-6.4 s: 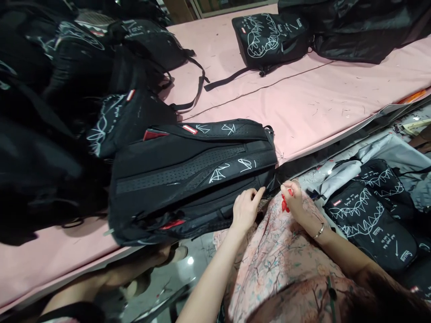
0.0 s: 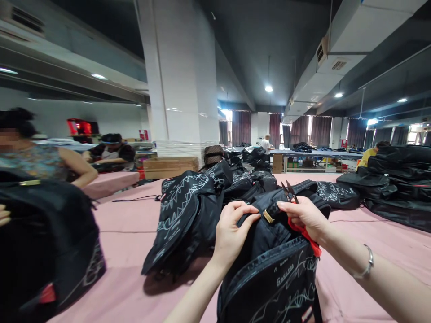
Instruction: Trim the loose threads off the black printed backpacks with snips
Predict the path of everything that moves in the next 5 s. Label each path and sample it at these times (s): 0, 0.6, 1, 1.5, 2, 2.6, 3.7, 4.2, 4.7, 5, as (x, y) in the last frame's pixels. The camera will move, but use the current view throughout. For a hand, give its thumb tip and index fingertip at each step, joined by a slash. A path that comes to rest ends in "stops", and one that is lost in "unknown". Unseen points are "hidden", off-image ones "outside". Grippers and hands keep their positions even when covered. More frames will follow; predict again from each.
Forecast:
black backpack with white scribble print: (271, 262) (272, 269) (272, 272) (273, 272) (280, 269) (285, 261) (289, 263) (291, 266) (291, 268) (290, 269)
red-handled thread snips: (296, 214) (297, 211) (297, 211) (278, 219) (274, 220) (282, 215) (317, 205) (296, 225) (289, 226) (290, 228)
left hand: (257, 214)/(257, 212) (258, 220)/(258, 209) (261, 220)/(259, 225) (259, 218)/(257, 226) (262, 217)/(261, 224) (243, 219)/(251, 240) (274, 220)/(273, 225) (273, 224)/(271, 230) (275, 226)/(274, 231) (273, 227)/(271, 233)
right hand: (277, 204)/(289, 209) (279, 206)/(294, 211) (280, 210)/(293, 216) (285, 220)/(288, 219) (278, 217)/(281, 220) (281, 219)/(274, 203) (317, 208)/(307, 191) (299, 230)/(302, 224) (292, 224)/(294, 224) (294, 231)/(299, 228)

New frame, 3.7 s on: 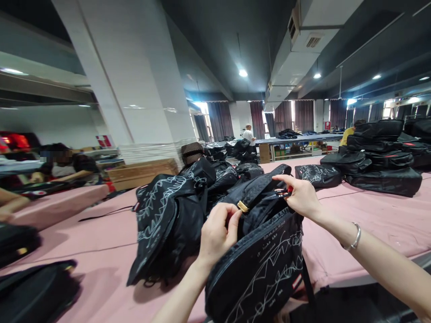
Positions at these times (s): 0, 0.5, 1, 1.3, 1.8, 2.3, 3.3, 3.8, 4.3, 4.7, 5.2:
black backpack with white scribble print: (256, 249) (258, 252) (257, 254) (256, 255) (257, 257) (257, 257) (257, 244) (257, 239) (257, 243) (254, 239) (255, 238)
red-handled thread snips: (284, 191) (260, 214) (254, 216) (254, 218) (255, 215) (260, 215) (316, 190) (277, 258) (267, 217) (260, 231) (266, 241)
right hand: (285, 193)/(275, 178) (262, 218)/(267, 212) (255, 214)/(260, 213) (258, 220)/(265, 216) (257, 219)/(263, 214) (257, 221)/(260, 212) (311, 179)/(312, 187) (276, 265)/(265, 231) (258, 216)/(255, 197) (265, 233)/(257, 228) (275, 242)/(261, 229)

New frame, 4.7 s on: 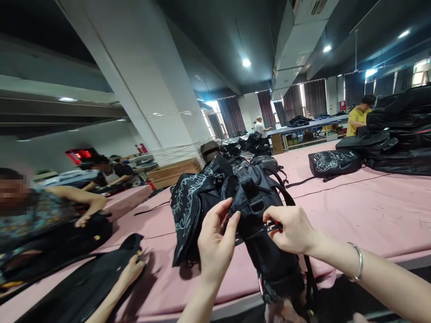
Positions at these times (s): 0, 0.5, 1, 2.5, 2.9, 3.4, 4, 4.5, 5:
black backpack with white scribble print: (264, 235) (266, 234) (265, 234) (243, 256) (242, 253) (243, 253) (244, 253) (246, 250) (249, 248)
red-handled thread snips: (269, 227) (277, 236) (278, 237) (260, 227) (238, 221) (241, 221) (243, 219) (240, 222) (245, 217)
left hand: (237, 216)/(230, 202) (233, 215)/(226, 207) (236, 212)/(229, 207) (221, 227)/(226, 229) (219, 227)/(226, 228) (220, 227)/(227, 229) (222, 225)/(229, 228) (224, 226)/(228, 230) (232, 227)/(234, 230)
right hand: (275, 229)/(267, 223) (287, 236)/(272, 224) (290, 235)/(274, 224) (258, 233)/(254, 219) (247, 220)/(243, 214) (249, 220)/(245, 212) (251, 220)/(247, 211) (249, 220)/(247, 214) (254, 218)/(252, 211)

